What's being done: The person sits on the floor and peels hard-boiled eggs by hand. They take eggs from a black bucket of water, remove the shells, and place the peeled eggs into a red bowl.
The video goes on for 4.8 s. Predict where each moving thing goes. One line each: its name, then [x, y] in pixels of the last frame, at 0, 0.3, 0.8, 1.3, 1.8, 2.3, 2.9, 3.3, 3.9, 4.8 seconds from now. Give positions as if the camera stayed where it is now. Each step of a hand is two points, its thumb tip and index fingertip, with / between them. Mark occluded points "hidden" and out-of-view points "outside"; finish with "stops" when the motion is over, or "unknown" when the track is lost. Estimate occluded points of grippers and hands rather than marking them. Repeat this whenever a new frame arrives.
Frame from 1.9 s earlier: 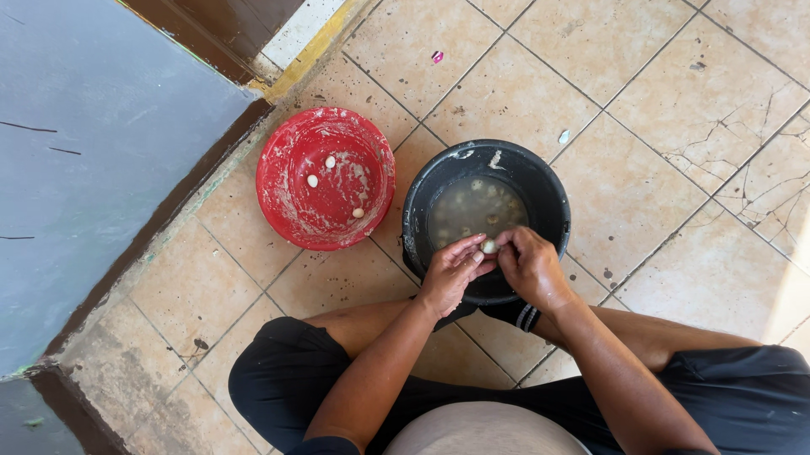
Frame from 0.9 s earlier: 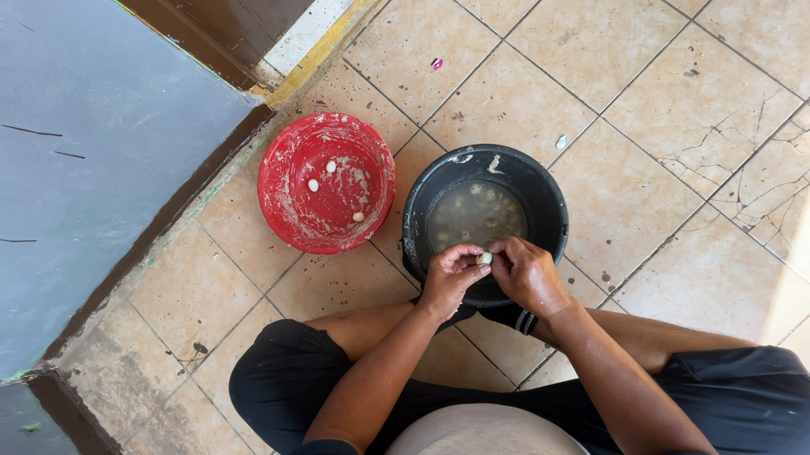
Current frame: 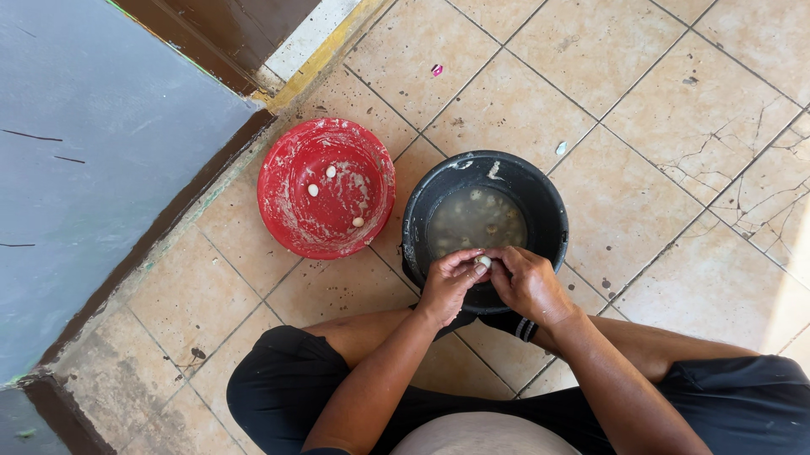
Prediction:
right hand: [493, 266]/[487, 253] [494, 264]/[495, 256] [502, 262]/[496, 260] [494, 267]/[492, 258] [490, 271]/[495, 259] [494, 266]/[495, 258] [514, 252]/[505, 245] [494, 265]/[493, 258] [501, 261]/[499, 254] [501, 264]/[502, 260]

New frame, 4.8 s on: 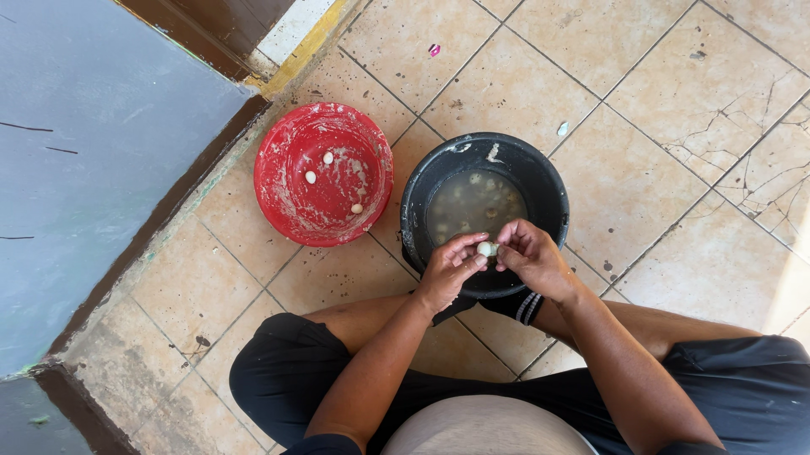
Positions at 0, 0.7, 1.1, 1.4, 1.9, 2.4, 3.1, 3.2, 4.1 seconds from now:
small quail egg: [485, 249] [476, 245] [480, 248] [472, 241] [477, 246] [480, 249] [477, 241] [478, 244] [464, 212]
left hand: [482, 257]/[487, 237] [472, 249]/[473, 237] [478, 253]/[477, 240] [463, 240]/[475, 229] [471, 247]/[476, 239] [471, 247]/[479, 241] [474, 250]/[483, 236] [479, 255]/[484, 235] [472, 214]/[476, 208]
right hand: [498, 248]/[499, 245] [488, 250]/[487, 239] [490, 246]/[494, 242] [507, 229]/[504, 224] [488, 249]/[491, 243] [495, 250]/[497, 243] [484, 250]/[482, 239] [488, 248]/[487, 241] [528, 226]/[531, 220]

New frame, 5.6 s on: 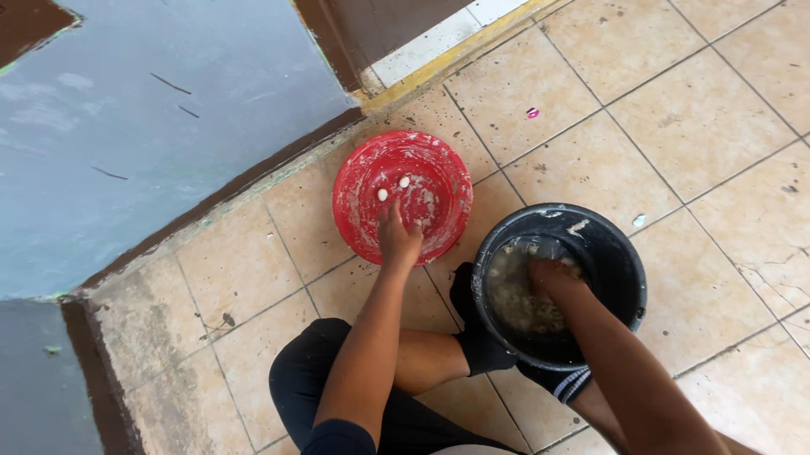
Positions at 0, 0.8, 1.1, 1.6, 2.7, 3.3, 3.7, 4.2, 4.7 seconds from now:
left hand: [417, 219]/[397, 196] [545, 307]/[547, 295] [541, 307]/[544, 288] [549, 303]/[551, 286] [552, 309]/[554, 295] [550, 308]/[556, 299] [554, 314]/[555, 301] [548, 311]/[558, 300] [546, 308]/[551, 296]
right hand: [540, 293]/[541, 280] [557, 302]/[550, 297] [554, 310]/[556, 297] [560, 310]/[557, 298] [568, 310]/[575, 304] [582, 307]/[579, 302] [568, 315]/[574, 308] stops

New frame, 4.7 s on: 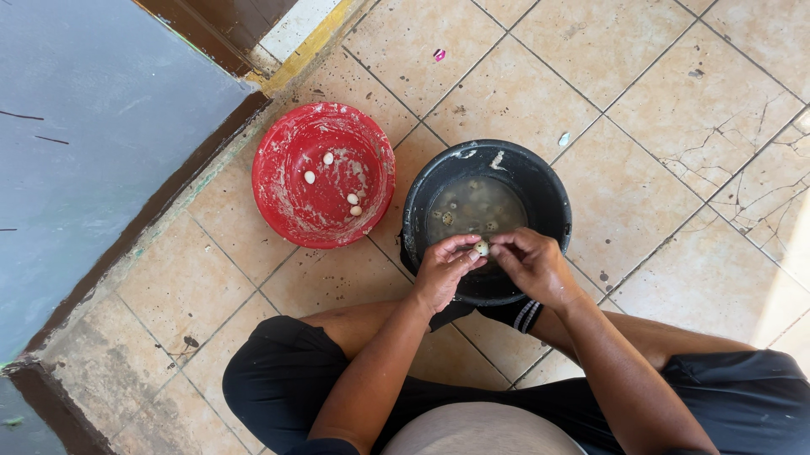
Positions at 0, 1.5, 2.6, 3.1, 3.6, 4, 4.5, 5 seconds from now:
left hand: [475, 253]/[479, 240] [484, 263]/[491, 242] [485, 263]/[479, 249] [481, 261]/[482, 241] [480, 261]/[482, 237] [491, 266]/[490, 243] [484, 258]/[486, 233] [470, 245]/[471, 238]
right hand: [495, 251]/[493, 243] [510, 241]/[504, 239] [491, 256]/[490, 250] [498, 253]/[497, 249] [508, 238]/[506, 230] [493, 252]/[491, 245] [505, 241]/[501, 234] [510, 239]/[506, 230]

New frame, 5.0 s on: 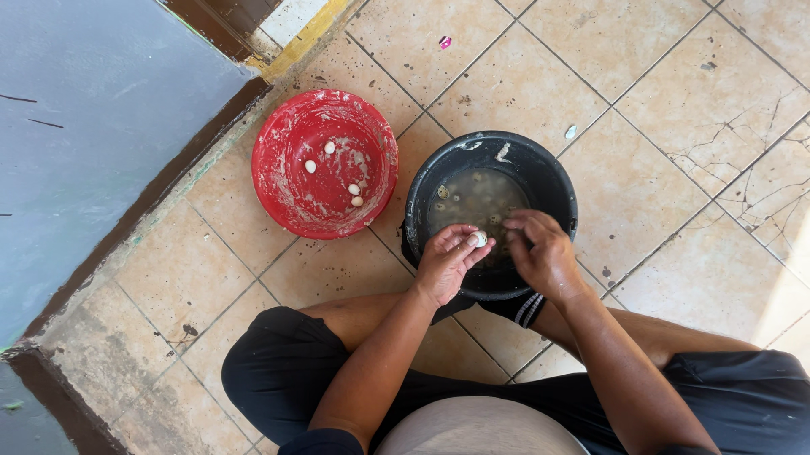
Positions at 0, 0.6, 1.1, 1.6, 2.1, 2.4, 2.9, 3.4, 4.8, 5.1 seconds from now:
small quail egg: [478, 239] [485, 246] [486, 242] [476, 242] [334, 193] stops
small quail egg: hidden hidden hidden hidden hidden hidden [494, 242] [475, 247] [479, 253] [482, 254]
left hand: [473, 239]/[475, 233] [483, 249]/[480, 240] [479, 247]/[486, 231] [464, 234]/[483, 235] [316, 190]/[334, 190] [331, 194]/[327, 188] [476, 256]/[476, 238] [473, 249]/[476, 238] [474, 253]/[478, 241] [478, 256]/[482, 244]
right hand: [515, 234]/[511, 225] [497, 243]/[498, 235] [505, 236]/[503, 234] [513, 231]/[512, 226] [506, 234]/[496, 224] [492, 227]/[496, 224] [491, 247]/[486, 231] [486, 251]/[484, 245] [489, 253]/[490, 245] [492, 252]/[498, 250]

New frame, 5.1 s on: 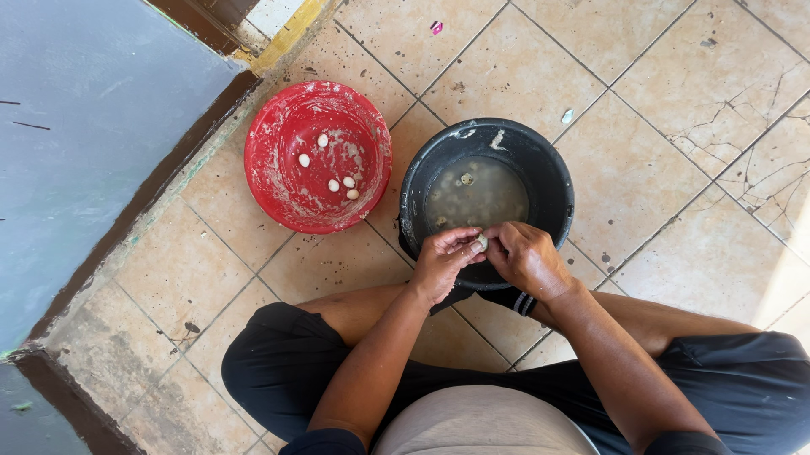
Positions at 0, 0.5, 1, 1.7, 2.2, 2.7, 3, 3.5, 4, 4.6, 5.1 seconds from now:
left hand: [476, 244]/[481, 232] [472, 243]/[484, 231] [469, 240]/[473, 229] [480, 248]/[473, 236] [475, 244]/[471, 233] [471, 233]/[478, 227] [471, 226]/[482, 221] [474, 226]/[477, 216] [473, 231]/[478, 222] [473, 232]/[482, 224] [480, 236]/[487, 231]
right hand: [489, 241]/[495, 239] [498, 236]/[498, 234] [506, 223]/[503, 218] [491, 239]/[492, 233] [490, 243]/[489, 236] [500, 238]/[502, 232] [498, 233]/[497, 230] [499, 235]/[497, 227] [496, 232]/[497, 228] [511, 227]/[506, 217] [503, 235]/[500, 225]

